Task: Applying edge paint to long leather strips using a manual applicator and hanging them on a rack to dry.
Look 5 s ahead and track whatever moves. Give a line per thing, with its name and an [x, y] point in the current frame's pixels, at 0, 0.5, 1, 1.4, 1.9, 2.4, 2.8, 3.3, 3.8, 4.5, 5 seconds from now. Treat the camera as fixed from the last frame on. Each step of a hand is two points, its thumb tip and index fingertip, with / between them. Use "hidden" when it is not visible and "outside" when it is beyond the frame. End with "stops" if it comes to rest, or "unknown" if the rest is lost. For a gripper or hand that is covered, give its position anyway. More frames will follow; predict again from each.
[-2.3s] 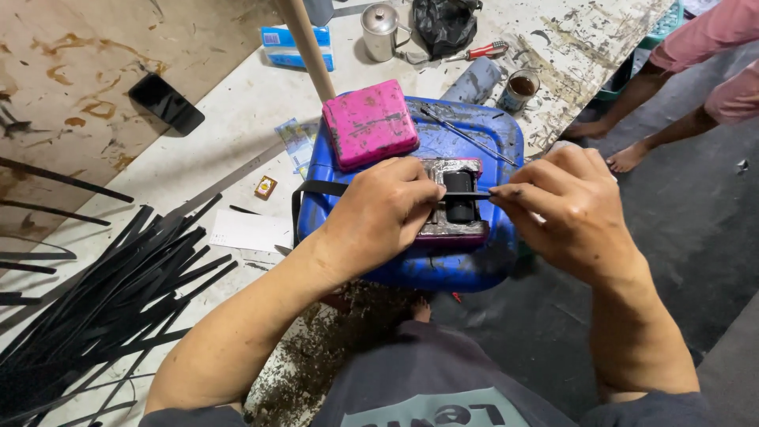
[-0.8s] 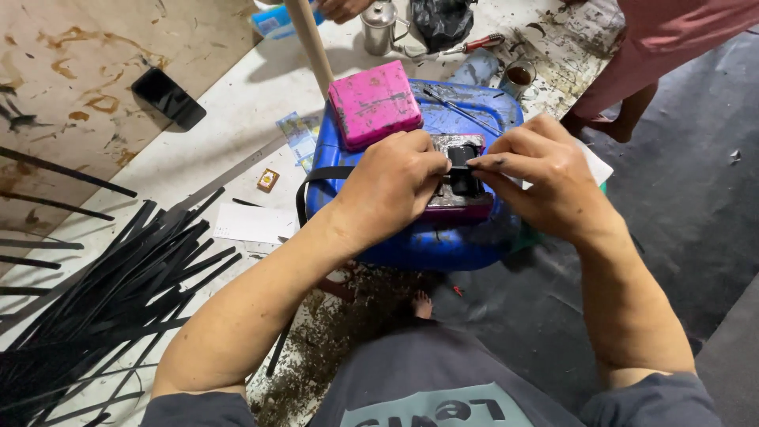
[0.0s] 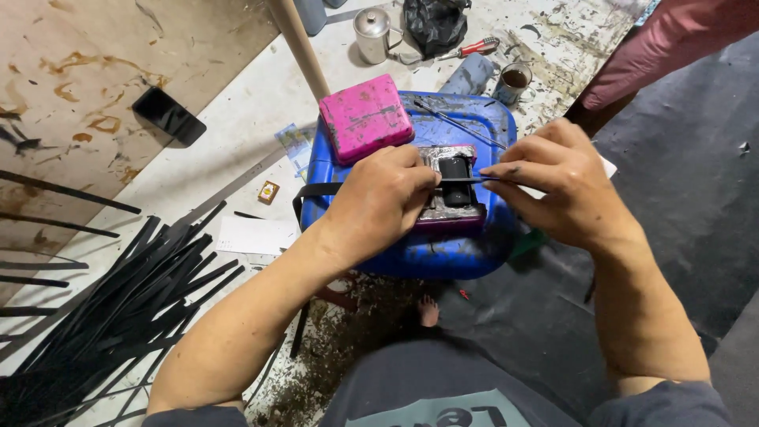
right hand: [483, 179]/[484, 175] [473, 185]/[474, 178] [466, 182]/[472, 181] [465, 182]/[468, 178] [470, 183]/[477, 181] [483, 182]/[493, 181] [473, 185]/[482, 185] [489, 183]/[502, 184] [486, 184]/[495, 180] [475, 182]/[490, 184] [485, 181]/[498, 184]

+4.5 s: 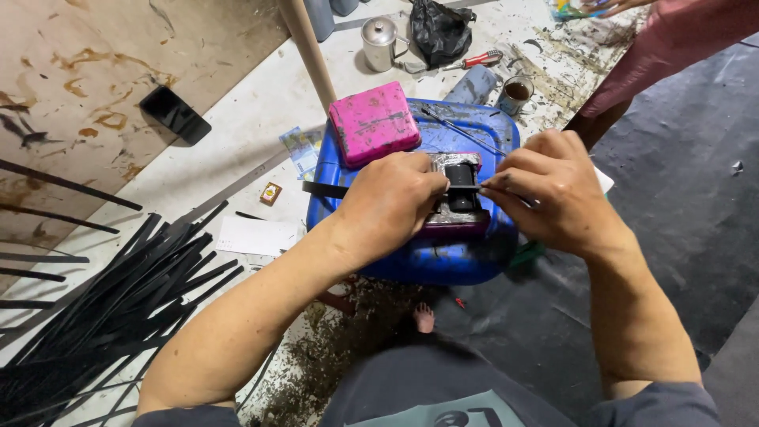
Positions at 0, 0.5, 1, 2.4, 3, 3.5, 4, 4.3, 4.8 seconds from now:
long black leather strip: [464, 187] [470, 189] [466, 187] [454, 188] [466, 186] [453, 187] [477, 186] [490, 186] [511, 187]
left hand: [435, 193]/[431, 197] [435, 194]/[428, 197] [430, 192]/[427, 196] [432, 192]/[428, 196] [430, 194]/[432, 195] [432, 193]/[430, 195] [446, 189]/[440, 197] [458, 189]/[453, 193] [474, 199]/[477, 187]
right hand: [480, 188]/[494, 190] [489, 187]/[501, 191] [483, 189]/[494, 188] [466, 187]/[478, 185] [485, 189]/[495, 187] [463, 189]/[475, 185] [487, 185]/[504, 189] [504, 185]/[520, 188] [530, 184]/[544, 188]

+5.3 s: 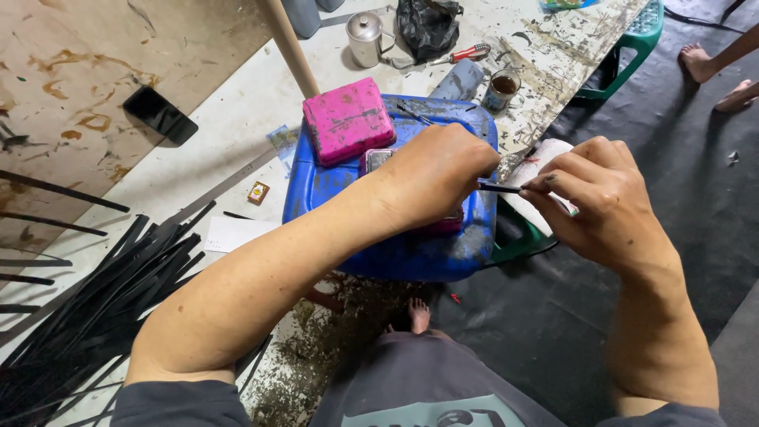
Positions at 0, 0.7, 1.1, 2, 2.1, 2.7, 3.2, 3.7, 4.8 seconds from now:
long black leather strip: [500, 189] [517, 241] [520, 308] outside outside outside outside outside hidden
left hand: [465, 175]/[468, 178] [501, 257]/[481, 255] [504, 303]/[507, 321] outside outside outside outside outside unknown
right hand: [521, 189]/[536, 192] [543, 251]/[550, 258] [540, 326]/[545, 331] outside outside outside outside outside unknown

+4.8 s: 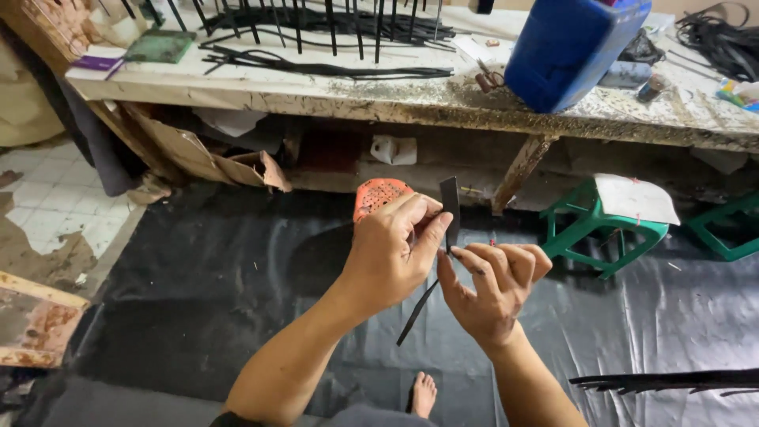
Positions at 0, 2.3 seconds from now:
long black leather strip: [446, 251] [432, 50]

